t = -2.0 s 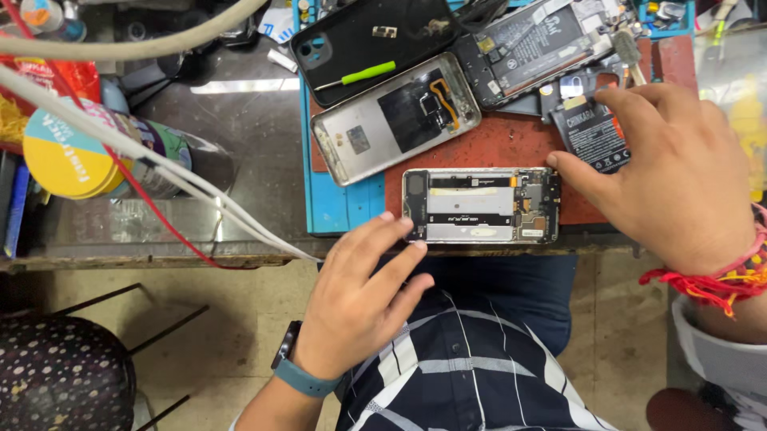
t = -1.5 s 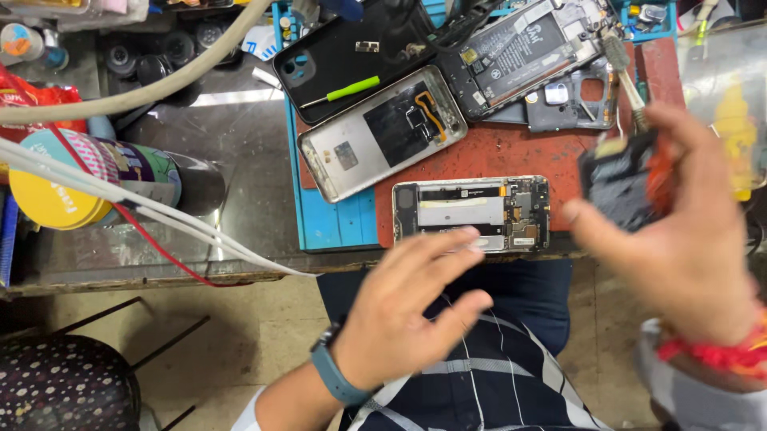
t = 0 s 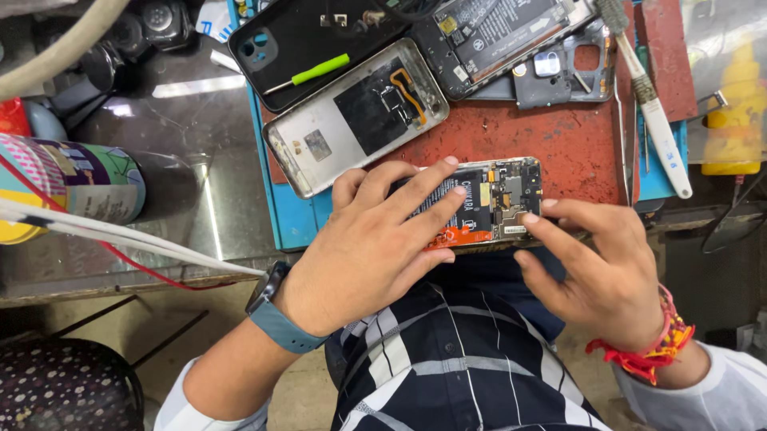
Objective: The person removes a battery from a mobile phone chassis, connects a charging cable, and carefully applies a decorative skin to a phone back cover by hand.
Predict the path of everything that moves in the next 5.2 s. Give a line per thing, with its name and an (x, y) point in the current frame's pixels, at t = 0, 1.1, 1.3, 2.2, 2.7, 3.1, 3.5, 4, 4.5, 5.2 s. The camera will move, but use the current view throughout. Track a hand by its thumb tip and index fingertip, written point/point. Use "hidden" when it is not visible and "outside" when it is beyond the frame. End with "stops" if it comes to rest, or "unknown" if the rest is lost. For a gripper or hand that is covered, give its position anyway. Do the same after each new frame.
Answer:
black phone battery with orange tab: (446, 210) (454, 223) (464, 228) (492, 239) (504, 248) (511, 249) (505, 241) (505, 246) (501, 244) (495, 235)
small yellow protective tape: (484, 194) (493, 203) (503, 204) (515, 229) (523, 244) (522, 258) (514, 256) (504, 254) (494, 252) hidden
left hand: (445, 263)/(456, 194) (449, 270)/(465, 210) (468, 270)/(474, 217) (479, 266)/(477, 234) (492, 279)/(488, 253) (495, 282)/(488, 259) (493, 272)/(485, 248) (488, 270)/(480, 249) (482, 265)/(479, 243) (471, 239)/(479, 242)
right hand: (525, 254)/(529, 220) (518, 215)/(522, 186) (523, 227)/(532, 182) (510, 233)/(529, 217) (512, 245)/(537, 237) (517, 255)/(540, 251) (506, 245)/(540, 235) (499, 246)/(525, 245) (497, 255)/(507, 254) (489, 266)/(490, 252)

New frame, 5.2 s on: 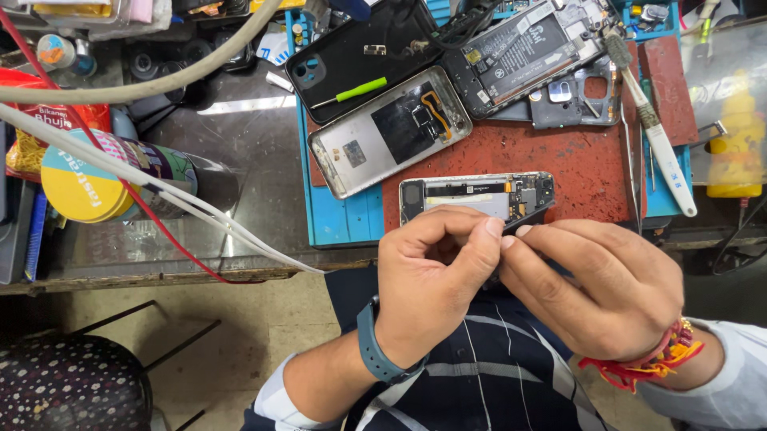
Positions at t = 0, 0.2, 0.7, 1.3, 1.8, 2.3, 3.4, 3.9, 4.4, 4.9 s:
black phone battery with orange tab: (515, 227) (514, 221) (511, 212) (511, 206) (512, 207) (510, 205) (497, 207) (500, 201) (464, 226) (464, 232)
small yellow protective tape: hidden hidden hidden hidden hidden hidden hidden (484, 251) outside outside
left hand: (492, 231)/(499, 236) (491, 227)/(497, 230) (484, 226)/(494, 220) (484, 230)/(493, 220) (484, 231)/(491, 222) (481, 234)/(487, 223) (467, 236)/(474, 225) (466, 224)/(476, 212) (412, 197)/(430, 196) (443, 183)/(449, 171)
right hand: (509, 257)/(511, 240) (501, 259)/(509, 236) (502, 235)/(513, 226) (498, 241)/(510, 231) (492, 252)/(507, 233) (491, 254)/(504, 235) (482, 265)/(497, 246) (487, 252)/(496, 241) outside outside

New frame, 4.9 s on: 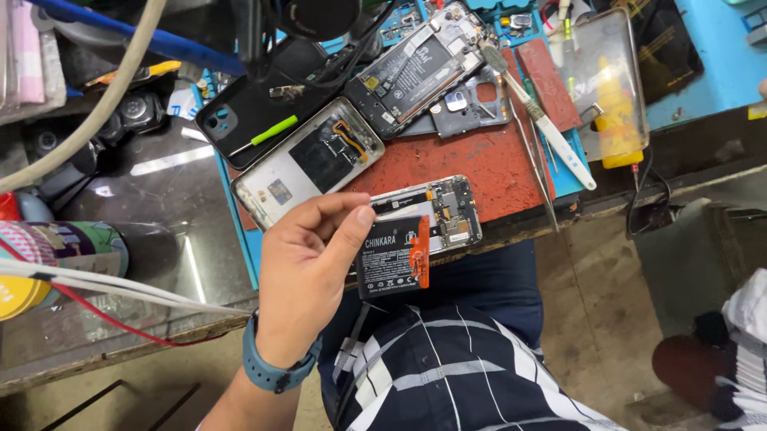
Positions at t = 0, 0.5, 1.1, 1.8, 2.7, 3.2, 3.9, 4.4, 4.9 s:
black phone battery with orange tab: (393, 256) (408, 268) (418, 242) (411, 239) (401, 223) (403, 223) (407, 220) (413, 219) hidden
left hand: (362, 215)/(368, 201) (422, 213)/(414, 186) (424, 302)/(431, 221) (413, 283)/(429, 215) (408, 266)/(420, 213) (408, 264)/(420, 209) (410, 264)/(426, 207) (413, 259)/(425, 204) (412, 260)/(427, 212)
right hand: (676, 193)/(676, 186) (494, 289)/(470, 254) (439, 265)/(419, 276) (481, 341)/(463, 326) (472, 284)/(513, 246) stops

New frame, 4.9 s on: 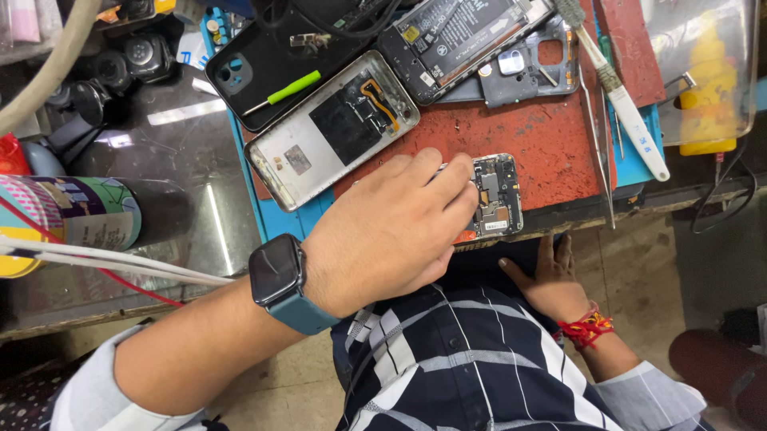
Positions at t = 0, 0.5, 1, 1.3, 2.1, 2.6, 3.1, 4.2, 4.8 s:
black phone battery with orange tab: hidden hidden hidden hidden (432, 206) (434, 206) (432, 208) (478, 288) (486, 293)
white Mi phone with open back: (446, 201) (446, 201) (446, 201) (446, 201) (446, 201) (437, 202) (434, 206) (490, 263) (509, 272)
left hand: (441, 251)/(463, 198) (445, 233)/(445, 214) (451, 236)/(445, 216) (439, 233)/(447, 200) (433, 260)/(444, 178) (443, 254)/(445, 177) (435, 256)/(434, 176) (471, 267)/(476, 225) (487, 299)/(489, 265)
right hand: (503, 266)/(556, 230) (504, 266)/(556, 228) (504, 267)/(556, 228) (503, 266)/(553, 230) (499, 266)/(552, 228) (496, 263)/(552, 221) (493, 278)/(509, 234) (497, 290)/(479, 262) (512, 299)/(492, 259)

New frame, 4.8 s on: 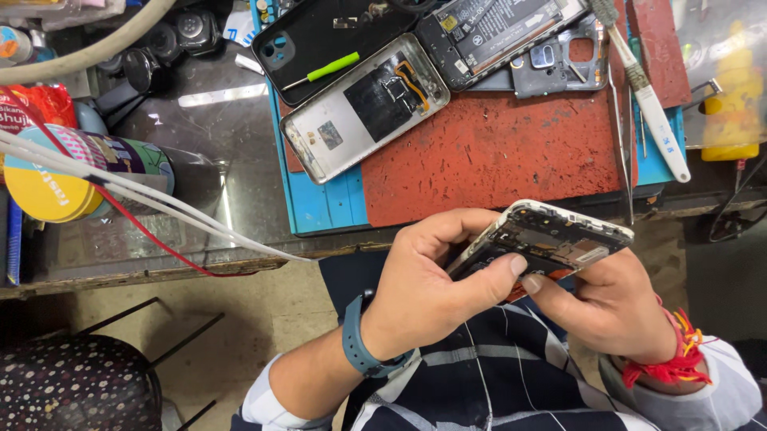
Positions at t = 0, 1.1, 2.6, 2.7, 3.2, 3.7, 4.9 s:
white Mi phone with open back: (535, 249) (536, 250) (494, 242) (496, 241) (479, 325) (453, 289) (449, 285)
left hand: (513, 268)/(517, 237) (502, 254)/(515, 228) (467, 243)/(475, 224) (473, 238)/(481, 224) (433, 321)/(463, 271) (443, 269)/(451, 246) (453, 275)/(449, 248)
right hand: (532, 280)/(516, 239) (535, 277)/(521, 252) (521, 270)/(505, 246) (526, 268)/(504, 244) (501, 301)/(457, 325) (508, 275)/(490, 275) (497, 293)/(492, 299)

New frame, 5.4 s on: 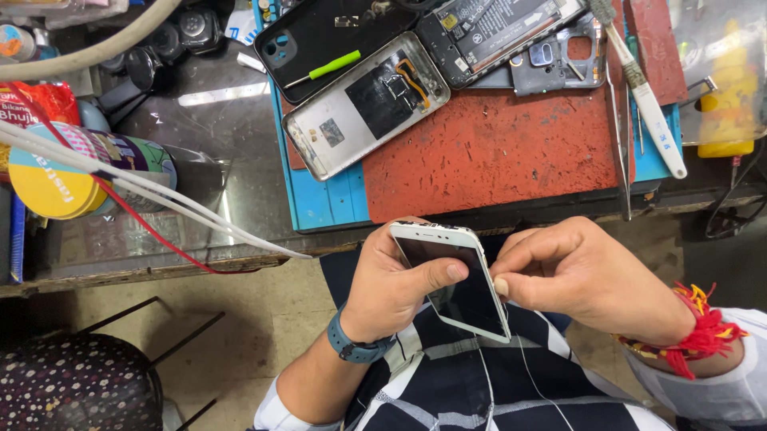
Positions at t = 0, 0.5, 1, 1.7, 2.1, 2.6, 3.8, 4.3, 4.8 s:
black phone battery with orange tab: hidden hidden hidden hidden hidden hidden hidden (490, 208) (461, 185)
white Mi phone with open back: (453, 280) (457, 280) (457, 278) (457, 256) (469, 234) (478, 222) (467, 187) (524, 217) (472, 185)
left hand: (459, 270)/(456, 242) (463, 271)/(460, 242) (465, 268)/(460, 242) (457, 234)/(456, 198) (415, 197)/(453, 194) (462, 260)/(467, 232) (444, 234)/(450, 209) (464, 243)/(477, 212) (465, 227)/(472, 189)
right hand: (499, 287)/(495, 296) (503, 286)/(500, 295) (505, 285)/(501, 293) (517, 251)/(492, 248) (503, 259)/(487, 245) (508, 250)/(490, 229) (526, 255)/(517, 231) (518, 268)/(507, 248) (530, 243)/(554, 219)

